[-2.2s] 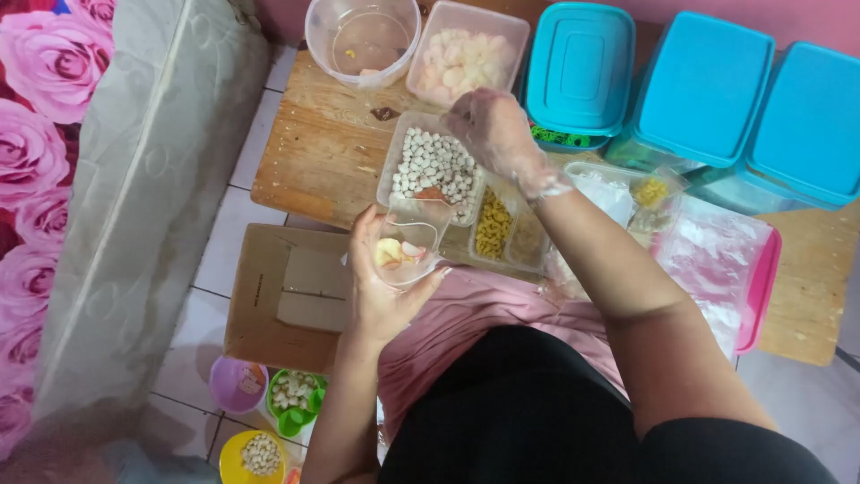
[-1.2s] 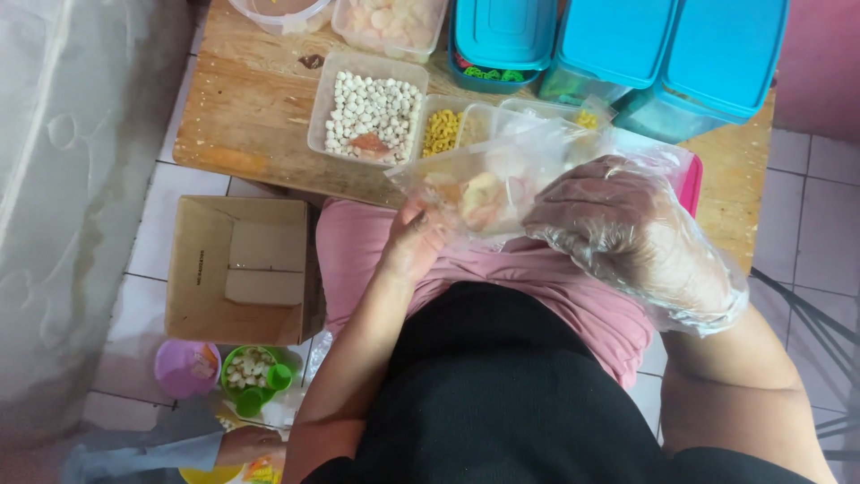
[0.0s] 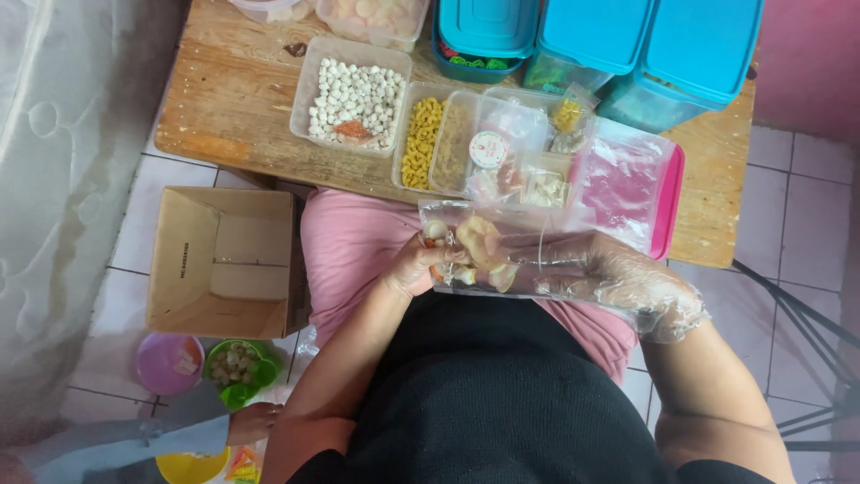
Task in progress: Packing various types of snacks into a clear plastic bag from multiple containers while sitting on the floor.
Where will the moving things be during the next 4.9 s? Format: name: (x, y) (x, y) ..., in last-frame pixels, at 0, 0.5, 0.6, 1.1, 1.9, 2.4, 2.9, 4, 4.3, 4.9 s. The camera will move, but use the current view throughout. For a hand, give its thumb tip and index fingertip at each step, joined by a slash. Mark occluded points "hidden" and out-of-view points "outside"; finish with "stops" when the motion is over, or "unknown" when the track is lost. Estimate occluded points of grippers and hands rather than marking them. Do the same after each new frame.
clear plastic zip bag: (500, 250) (494, 239) (491, 232) (475, 234) (463, 141) (530, 149) (573, 163) (577, 169) (552, 196) (486, 153)
pale pink round chips: hidden (499, 223) (498, 217) (472, 187) (436, 145) (517, 160) (563, 170) (531, 178) (515, 218) (449, 168)
left hand: (461, 251)/(463, 238) (456, 234)/(452, 232) (457, 232)/(452, 227) (419, 235)/(423, 226) (410, 208)/(408, 167) (470, 227)/(473, 170) (510, 266)/(516, 200) (469, 237)/(499, 176) (517, 279)/(523, 219) (477, 218)/(465, 202)
right hand: (525, 300)/(497, 265) (536, 263)/(521, 241) (547, 253)/(526, 240) (498, 262)/(488, 235) (610, 208)/(608, 204) (576, 232)/(585, 181) (572, 222)/(586, 204) (580, 210)/(585, 200) (572, 209)/(578, 209) (560, 240)/(552, 219)

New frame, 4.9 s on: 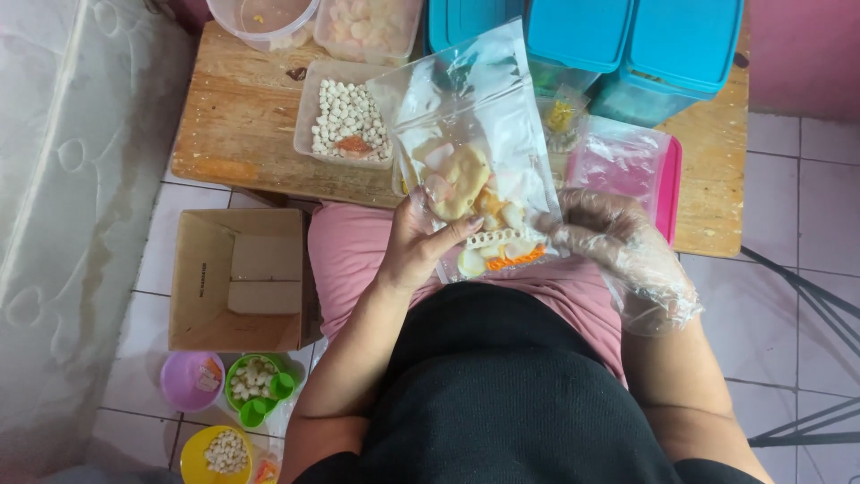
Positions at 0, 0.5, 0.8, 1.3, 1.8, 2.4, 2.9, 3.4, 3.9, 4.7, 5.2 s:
clear plastic zip bag: (470, 159) (450, 166) (473, 176) (503, 231) (510, 245) (504, 244) (508, 249) (506, 245) (502, 241) (365, 195) (351, 204)
pale pink round chips: (437, 175) (422, 199) (442, 208) (480, 243) hidden hidden hidden hidden hidden hidden hidden
left hand: (466, 220)/(455, 206) (456, 226)/(426, 224) (464, 232)/(452, 209) (478, 268)/(485, 233) (489, 277)/(498, 248) (497, 268)/(504, 248) (495, 267)/(505, 253) (487, 246)/(498, 255) (501, 281)/(503, 259) (377, 231)/(369, 201) (370, 227)/(356, 201)
right hand: (548, 236)/(539, 218) (536, 242)/(529, 230) (540, 191)/(560, 146) (545, 185)/(537, 179) (553, 282)/(538, 262) (540, 253)/(514, 217) (538, 241)/(536, 246) (544, 253)/(514, 240) (522, 249)/(514, 231) (468, 72)/(467, 54) (459, 78)/(460, 77)

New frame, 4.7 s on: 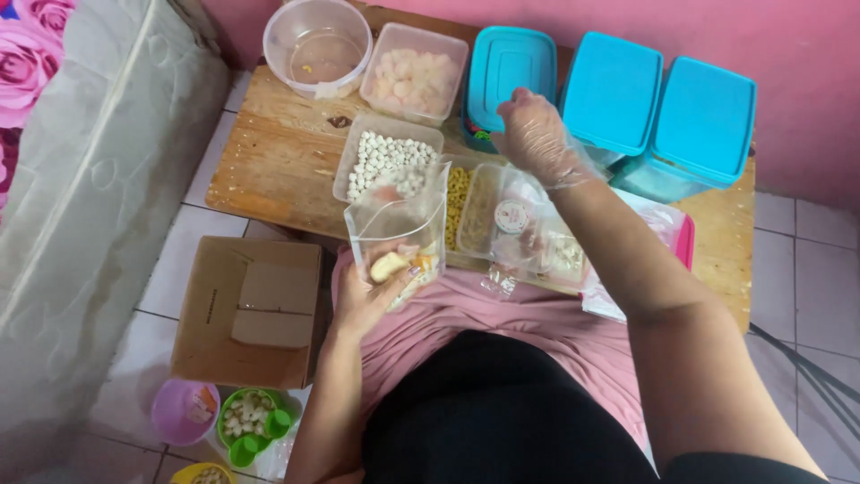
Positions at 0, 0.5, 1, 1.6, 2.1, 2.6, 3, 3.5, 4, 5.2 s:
clear plastic zip bag: (400, 242) (383, 247) (387, 243) (391, 252) (387, 250) (406, 247) (407, 244) (409, 236) (415, 236) (411, 246)
small blue container lid: (512, 78) (512, 84) (510, 85) (519, 76) (543, 16) (659, 76) (658, 86) stops
left hand: (407, 277)/(403, 247) (398, 272)/(387, 245) (405, 275)/(393, 246) (411, 283)/(398, 253) (402, 287)/(395, 256) (415, 285)/(411, 258) (423, 280)/(413, 261) (428, 269)/(420, 258) (433, 267)/(425, 258) (418, 283)/(415, 252)
right hand: (504, 137)/(505, 122) (490, 139)/(491, 138) (480, 146)/(483, 148) (501, 109)/(505, 111) (548, 55)/(540, 51) (598, 125)/(612, 114) (501, 131)/(504, 134) (499, 108)/(505, 102) (498, 122)/(498, 123) (501, 127)/(503, 119)

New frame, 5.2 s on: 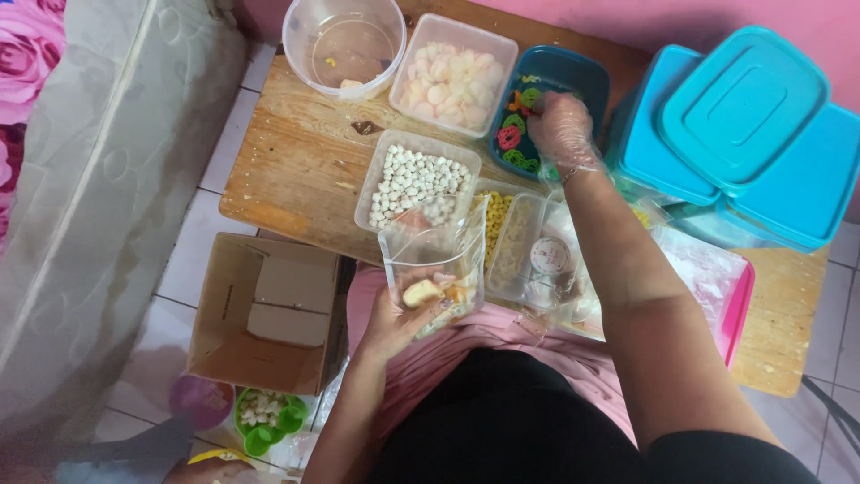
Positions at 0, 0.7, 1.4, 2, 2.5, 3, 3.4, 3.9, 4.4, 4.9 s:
clear plastic zip bag: (434, 266) (434, 268) (440, 272) (468, 287) (450, 282) (453, 278) (462, 287) (500, 315) (525, 340) (526, 354)
green ring cracker: hidden hidden hidden hidden hidden hidden (538, 104) (530, 301) (533, 354) (553, 378)
red ring cracker: hidden hidden (528, 124) (552, 96) hidden hidden hidden hidden (518, 351) (519, 363)
red ring cracker: hidden hidden (546, 145) (562, 118) hidden hidden hidden (558, 128) stops
left hand: (440, 307)/(439, 273) (448, 306)/(439, 274) (445, 315)/(442, 281) (464, 334)/(465, 299) (450, 328)/(450, 296) (450, 325)/(448, 292) (469, 335)/(461, 295) (500, 361)/(497, 316) (506, 377)/(514, 341) (503, 374)/(517, 345)
right hand: (539, 125)/(542, 114) (539, 124)/(540, 115) (558, 132)/(544, 117) (573, 108)/(560, 92) (550, 117)/(549, 120) (529, 138)/(525, 125) (539, 113)/(535, 89) (534, 292)/(510, 273) (543, 335)/(520, 316) (551, 347)/(541, 334)

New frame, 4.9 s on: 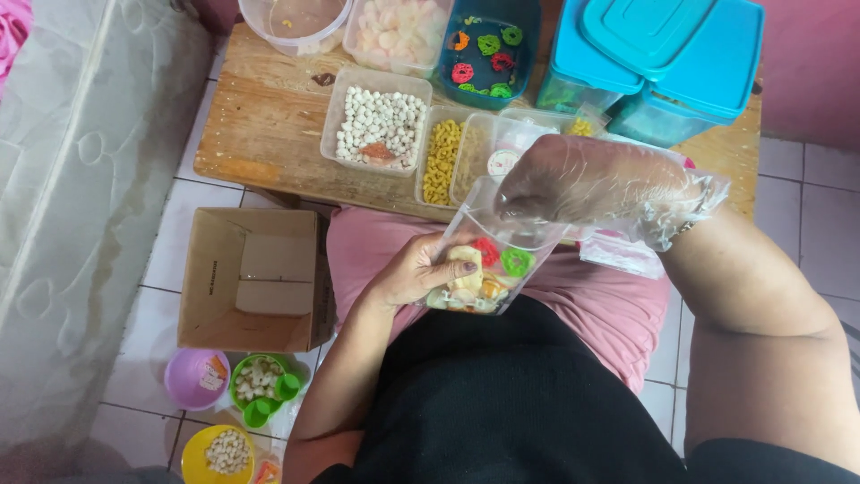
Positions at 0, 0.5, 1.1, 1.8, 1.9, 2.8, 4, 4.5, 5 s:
clear plastic zip bag: (492, 250) (396, 204) (346, 201) (372, 196) (372, 196) (349, 203) (361, 201) (385, 184) (411, 189)
small blue container lid: (648, 16) (648, 16) (648, 16) (648, 11) (642, 12) (477, 35) (490, 31) stops
green ring cracker: (516, 261) (426, 201) (375, 192) (399, 193) (399, 193) (380, 199) (391, 198) (418, 191) (444, 195)
red ring cracker: (484, 251) (394, 211) (348, 205) (372, 201) (371, 202) (355, 209) (365, 207) (389, 197) (415, 199)
left hand: (473, 271)/(483, 244) (385, 237)/(381, 206) (341, 229)/(337, 205) (364, 226)/(360, 200) (363, 227)/(358, 200) (346, 229)/(340, 207) (357, 230)/(351, 207) (376, 222)/(375, 195) (401, 223)/(403, 195)
right hand: (503, 217)/(497, 215) (581, 67)/(579, 57) (494, 49)/(490, 38) (696, 64)/(697, 63) (693, 62)/(696, 56) (502, 70)/(525, 42) (484, 113)/(490, 101) (650, 118)/(656, 104) (721, 175)/(723, 168)

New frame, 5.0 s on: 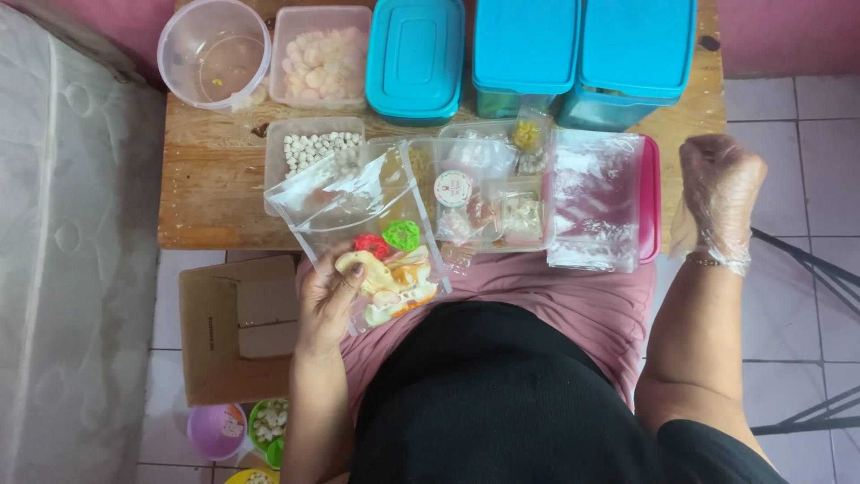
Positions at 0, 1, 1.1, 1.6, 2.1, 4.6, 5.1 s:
clear plastic zip bag: (365, 237) (361, 241) (362, 242) (403, 239) (420, 246) (380, 256) (376, 259)
green ring cracker: (400, 235) (400, 242) (403, 242) (439, 240) (457, 255) (422, 256) (417, 258)
red ring cracker: (371, 246) (368, 254) (371, 254) (404, 250) (422, 262) (383, 266) (378, 269)
left hand: (362, 273)/(359, 245) (355, 277)/(353, 254) (358, 277)/(358, 257) (394, 279)/(393, 246) (405, 282)/(411, 257) (399, 284)/(385, 258) (391, 290)/(380, 264)
right hand: (692, 151)/(693, 142) (626, 192)/(633, 184) (631, 194)/(637, 185) (635, 205)/(642, 190) (621, 209)/(624, 193) (677, 223)/(693, 206) (722, 219)/(789, 171)

